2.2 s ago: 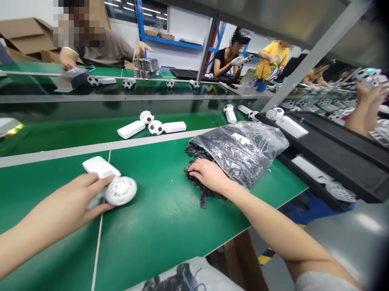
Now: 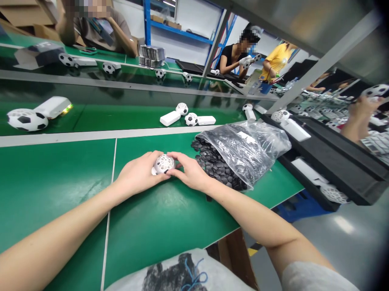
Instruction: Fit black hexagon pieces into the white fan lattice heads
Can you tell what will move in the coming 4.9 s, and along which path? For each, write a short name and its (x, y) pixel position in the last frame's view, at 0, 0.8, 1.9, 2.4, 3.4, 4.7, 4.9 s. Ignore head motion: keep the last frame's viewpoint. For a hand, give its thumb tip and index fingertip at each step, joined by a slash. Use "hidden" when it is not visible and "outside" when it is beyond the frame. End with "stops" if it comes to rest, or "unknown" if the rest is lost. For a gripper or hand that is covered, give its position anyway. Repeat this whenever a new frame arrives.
white soccer-ball handheld fan: (159, 166) (155, 165) (156, 164) (164, 160) (157, 160) (148, 158) (152, 161)
left hand: (170, 173)/(165, 159) (152, 168)/(169, 155) (173, 179)/(170, 158) (170, 180)/(176, 161) (166, 182)/(168, 166) (145, 179)/(150, 160) (146, 179)/(153, 161)
right hand: (167, 172)/(166, 156) (197, 159)/(197, 158) (188, 157)/(190, 158) (194, 165)/(192, 164) (169, 176)/(167, 176) (169, 161)/(170, 160) (172, 160)/(173, 164)

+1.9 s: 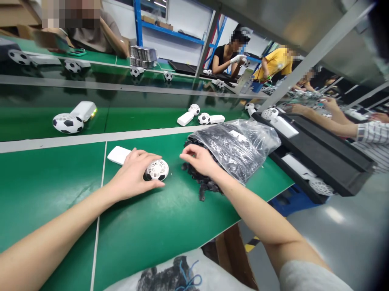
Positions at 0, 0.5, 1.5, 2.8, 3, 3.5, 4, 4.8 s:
white soccer-ball handheld fan: (146, 167) (154, 162) (147, 162) (138, 161) (142, 163) (142, 160) (142, 163) (131, 142)
left hand: (165, 181)/(162, 160) (162, 181)/(167, 162) (158, 184)/(160, 167) (136, 182)/(141, 162) (137, 182)/(144, 163) (142, 175)/(142, 177) (139, 181)/(141, 161) (129, 150)/(126, 140)
right hand: (180, 158)/(182, 159) (187, 166)/(185, 165) (160, 177)/(159, 178) (162, 162)/(162, 161) (164, 161)/(165, 165) (148, 173)/(142, 173) (145, 175)/(143, 177) (164, 166)/(165, 158)

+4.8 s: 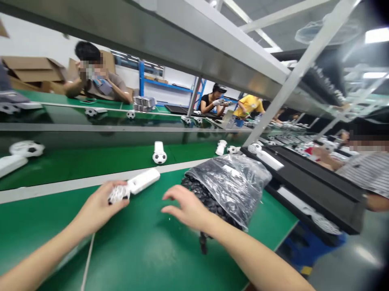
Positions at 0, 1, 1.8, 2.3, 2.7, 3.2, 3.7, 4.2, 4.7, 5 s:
white soccer-ball handheld fan: (131, 187) (121, 158) stops
white soccer-ball handheld fan: hidden hidden hidden (10, 261) (142, 213) (147, 219) (147, 221) (136, 215) (138, 214) (139, 214)
left hand: (127, 195)/(125, 183) (117, 180)/(107, 168) unknown
right hand: (162, 212)/(163, 203) (200, 264)/(193, 219) unknown

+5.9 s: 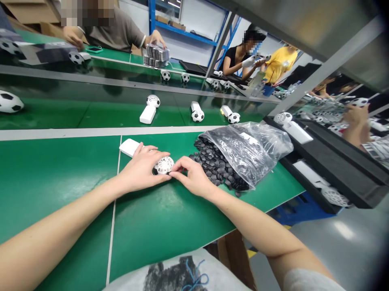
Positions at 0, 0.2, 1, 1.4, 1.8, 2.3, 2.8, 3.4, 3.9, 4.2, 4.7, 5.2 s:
white soccer-ball handheld fan: (155, 162) (155, 162) (155, 167) (154, 167) (159, 163) (161, 160) (162, 161) (164, 162) (163, 163) (163, 162) (166, 159) (169, 160)
left hand: (171, 177)/(170, 156) (169, 176)/(170, 155) (169, 177)/(170, 155) (169, 177)/(171, 158) (172, 180)/(174, 161) (173, 170)/(173, 170) (169, 179)/(172, 163) (168, 179)/(172, 165) (168, 179)/(173, 166) (167, 175)/(172, 163) (167, 176)/(170, 160) (157, 173)/(165, 155)
right hand: (171, 173)/(173, 174) (170, 173)/(174, 173) (170, 172)/(175, 170) (173, 166)/(177, 168) (191, 159)/(192, 159) (177, 171)/(177, 175) (179, 171)/(175, 171) (170, 179)/(176, 176) (169, 176)/(177, 171) (170, 167)/(177, 167) (186, 161)/(183, 162) (170, 169)/(168, 170)

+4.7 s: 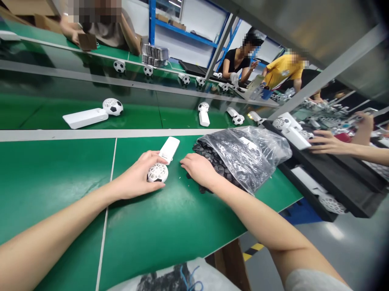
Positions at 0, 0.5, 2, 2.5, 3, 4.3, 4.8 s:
white soccer-ball handheld fan: (163, 161) (166, 161) (113, 117) (127, 115) stops
white soccer-ball handheld fan: hidden hidden hidden hidden outside (145, 169) (148, 168)
left hand: (164, 183)/(167, 165) (153, 180)/(161, 161) (94, 127)/(72, 112) unknown
right hand: (183, 166)/(181, 166) (166, 175)/(164, 177) unknown

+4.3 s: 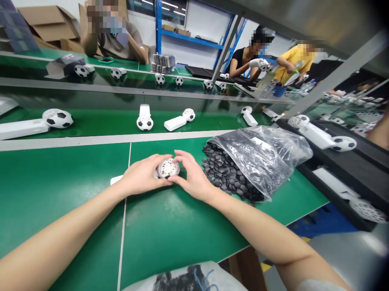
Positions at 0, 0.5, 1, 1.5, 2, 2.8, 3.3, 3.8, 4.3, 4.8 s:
white soccer-ball handheld fan: (159, 171) (161, 170) (160, 174) (160, 168) (159, 169) (160, 167) (162, 167) (165, 166) stops
left hand: (173, 182)/(173, 158) (173, 180)/(172, 158) (162, 178)/(172, 161) (154, 174)/(174, 160) (172, 189)/(173, 160) (175, 185)/(174, 164) (173, 190)/(175, 162) (166, 189)/(177, 167) (177, 192)/(178, 167) (174, 186)/(177, 167)
right hand: (170, 178)/(171, 163) (168, 179)/(167, 159) (203, 166)/(205, 167) (201, 168)/(199, 171) (177, 179)/(175, 181) (173, 174)/(178, 171) (205, 159)/(205, 156) (201, 160)/(200, 158) (177, 183)/(171, 188) (171, 182)/(176, 178)

